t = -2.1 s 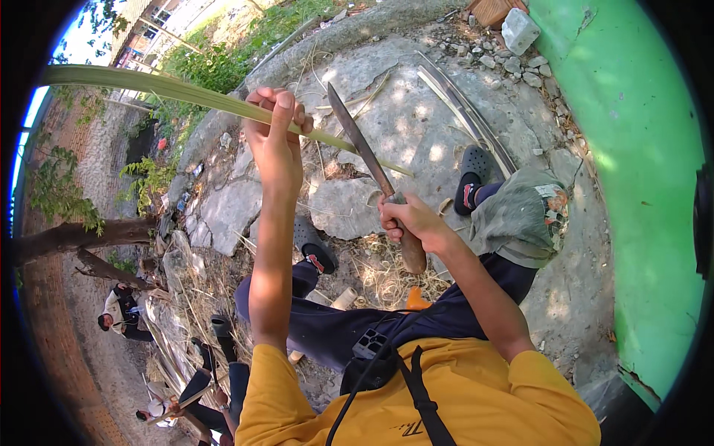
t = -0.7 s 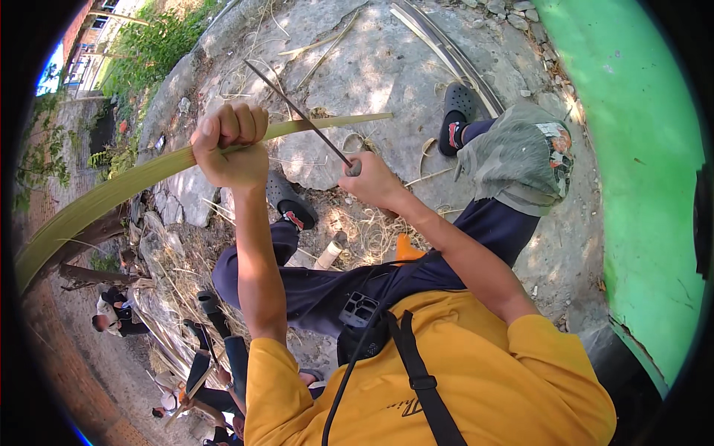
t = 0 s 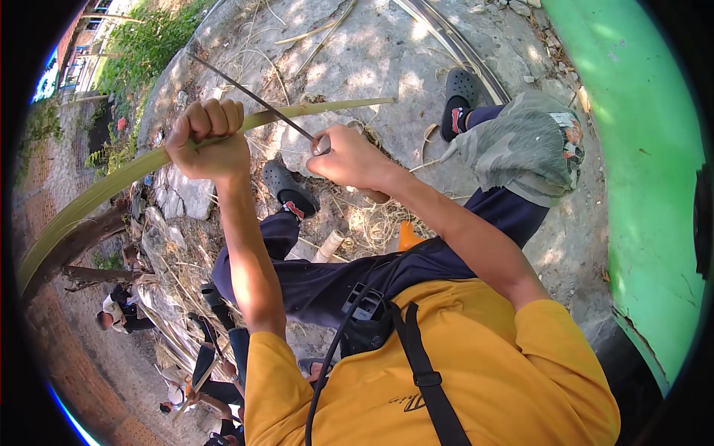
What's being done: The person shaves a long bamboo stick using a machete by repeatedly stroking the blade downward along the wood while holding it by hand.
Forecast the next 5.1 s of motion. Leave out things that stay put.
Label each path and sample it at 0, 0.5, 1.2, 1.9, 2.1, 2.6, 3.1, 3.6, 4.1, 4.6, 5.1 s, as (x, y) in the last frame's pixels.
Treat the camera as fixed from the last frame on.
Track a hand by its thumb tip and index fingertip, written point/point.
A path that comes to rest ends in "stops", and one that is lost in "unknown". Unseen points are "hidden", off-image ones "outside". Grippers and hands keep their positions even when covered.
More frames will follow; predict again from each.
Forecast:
long bamboo strip: (195, 144) (197, 141) (192, 137) (194, 141) (196, 144) (195, 157) (196, 153) (201, 145) (204, 148) (198, 149) (210, 144)
machete with wooden handle: (284, 119) (290, 123) (344, 115) (291, 131) (308, 127) (285, 135) (290, 127) (322, 130) (341, 132) (344, 121) (349, 115)
left hand: (178, 120)/(199, 136) (177, 122)/(197, 137) (175, 119)/(195, 134) (176, 114)/(196, 134) (180, 115)/(198, 135) (175, 134)/(195, 149) (180, 130)/(197, 147) (178, 127)/(200, 142) (182, 131)/(203, 146) (178, 130)/(196, 145) (187, 127)/(205, 141)
right hand: (316, 163)/(324, 156) (322, 167)/(329, 166) (358, 149)/(366, 153) (323, 168)/(332, 168) (327, 164)/(334, 164) (310, 171)/(318, 173) (314, 160)/(328, 161) (337, 164)/(345, 169) (354, 162)/(362, 163) (353, 160)/(361, 167) (357, 149)/(363, 154)

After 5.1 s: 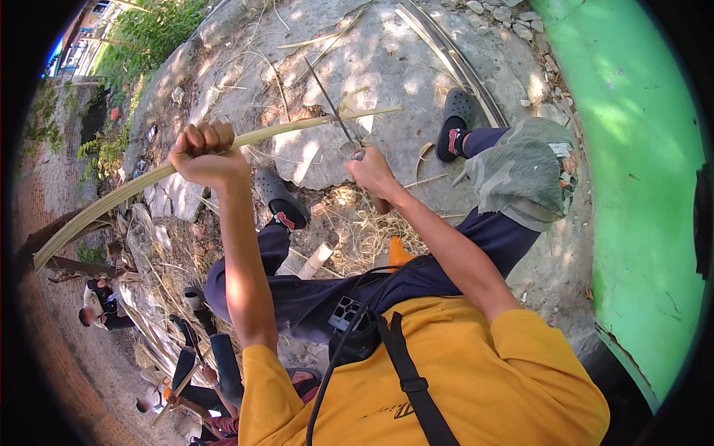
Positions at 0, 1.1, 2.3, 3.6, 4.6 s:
long bamboo strip: (203, 153) (260, 41) (254, 41) (209, 81) (198, 91)
machete with wooden handle: (344, 128) (360, 121) (365, 136) (347, 136) (339, 134)
left hand: (179, 133)/(197, 149) (268, 11)/(288, 52) (294, 14)/(270, 71) (205, 45)/(233, 83) (188, 49)/(225, 92)
right hand: (350, 164)/(355, 169) (368, 172)/(373, 170) (373, 186)/(377, 182) (359, 192)/(367, 190) (348, 188)/(355, 189)

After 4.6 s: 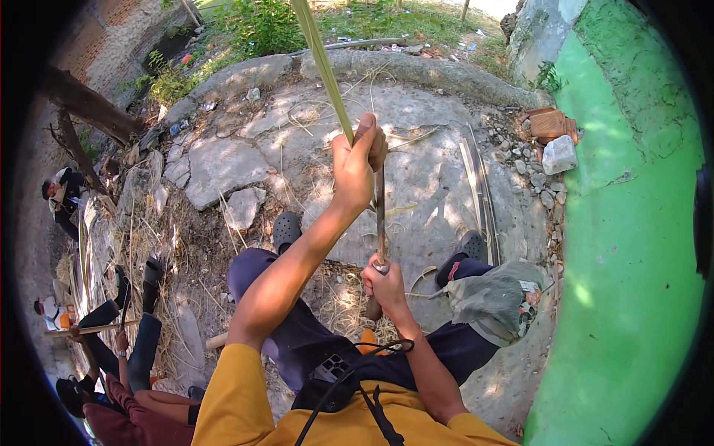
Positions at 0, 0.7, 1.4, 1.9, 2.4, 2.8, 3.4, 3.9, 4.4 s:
long bamboo strip: (350, 138) (350, 137) (308, 133) (317, 139) (318, 142) (318, 128) (305, 132) (315, 128) (349, 136)
machete with wooden handle: (380, 223) (380, 221) (375, 225) (376, 226) (372, 233) (370, 224) (377, 251) (387, 248) (381, 215)
left hand: (367, 110)/(362, 152) (370, 116)/(364, 145) (323, 107)/(322, 144) (329, 111)/(329, 147) (332, 110)/(330, 148) (333, 102)/(331, 140) (317, 107)/(316, 141) (328, 102)/(324, 136) (359, 95)/(356, 132)
right hand: (365, 265)/(369, 268) (367, 256)/(370, 257) (367, 252)/(369, 255) (367, 253)/(368, 255) (365, 258)/(367, 260) (361, 250)/(363, 254) (366, 271)/(368, 274) (373, 267)/(375, 271) (362, 249)/(368, 253)

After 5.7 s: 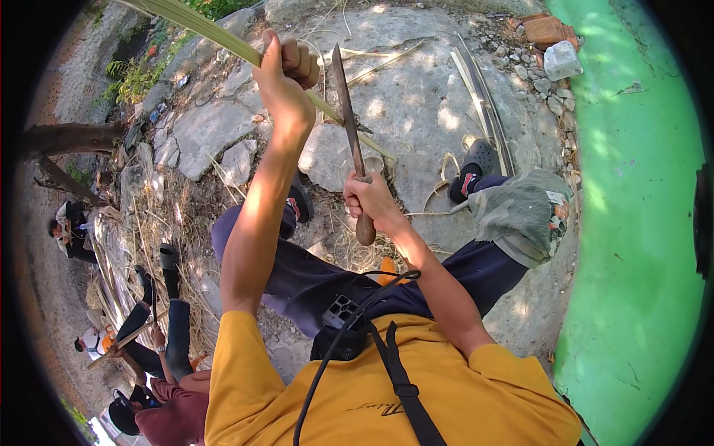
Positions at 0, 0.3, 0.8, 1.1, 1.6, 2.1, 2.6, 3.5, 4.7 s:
long bamboo strip: (262, 61) (266, 60) (268, 57) (265, 55) (266, 63) (265, 64) (263, 68) (325, 35) (293, 46)
machete with wooden handle: (354, 139) (338, 118) (339, 118) (343, 131) (362, 138) (340, 126) (354, 135) (380, 118) (374, 132)
left hand: (265, 29)/(282, 64) (263, 26)/(281, 64) (264, 22)/(282, 60) (263, 24)/(281, 61) (264, 27)/(282, 67) (262, 28)/(277, 67) (272, 33)/(280, 67) (358, 24)/(338, 56) (327, 33)/(315, 59)
right hand: (346, 182)/(352, 186) (335, 174)/(342, 176) (331, 171)/(338, 176) (336, 175)/(342, 181) (350, 175)/(355, 179) (330, 168)/(337, 172) (350, 176)/(355, 181) (370, 158)/(377, 160) (370, 172)/(381, 176)

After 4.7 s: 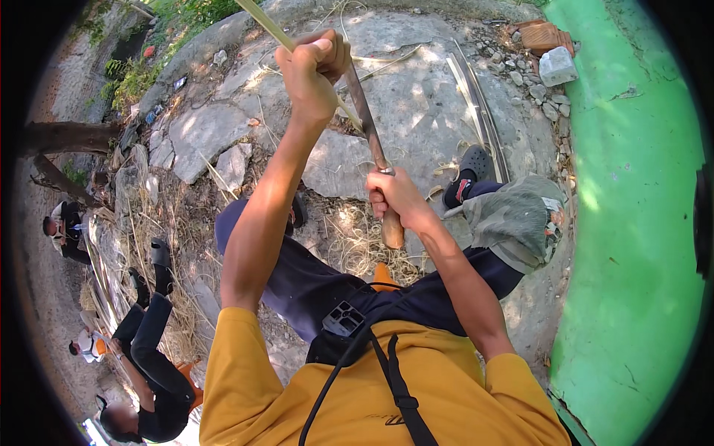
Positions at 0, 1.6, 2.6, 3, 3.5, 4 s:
long bamboo strip: (296, 50) (312, 48) (306, 51) (299, 61) (312, 49) (312, 45)
left hand: (330, 37)/(317, 63) (342, 45)/(326, 67) (332, 52)/(317, 70) (335, 64)/(321, 80) (342, 48)/(329, 68) (337, 39)/(323, 64)
right hand: (368, 179)/(378, 184) (365, 177)/(372, 180) (372, 189)/(377, 193) (379, 186)/(385, 190) (358, 185)/(364, 188) (365, 182)/(367, 186)

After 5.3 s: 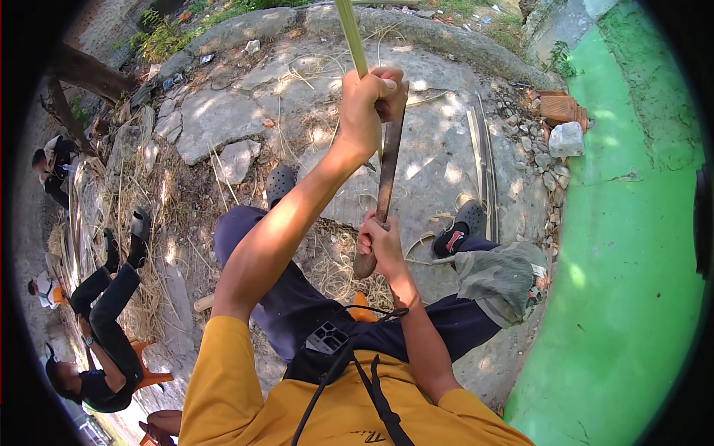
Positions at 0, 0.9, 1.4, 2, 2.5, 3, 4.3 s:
long bamboo strip: (364, 78) (352, 80) (318, 70) (341, 63) (347, 50) (345, 56) (390, 128)
machete with wooden handle: (387, 176) (394, 212) (390, 241) (393, 247) (380, 255) stops
left hand: (391, 78)/(370, 96) (380, 83)/(363, 98) (335, 66)/(331, 69) (355, 88)/(349, 75) (362, 67)/(347, 55) (349, 42)/(332, 35) (383, 142)/(385, 124)
right hand: (365, 220)/(367, 225) (374, 224)/(375, 231) (383, 246)/(383, 253) (382, 261)/(392, 260) (406, 216)/(409, 209) (377, 201)/(380, 184) (395, 191)/(387, 180)

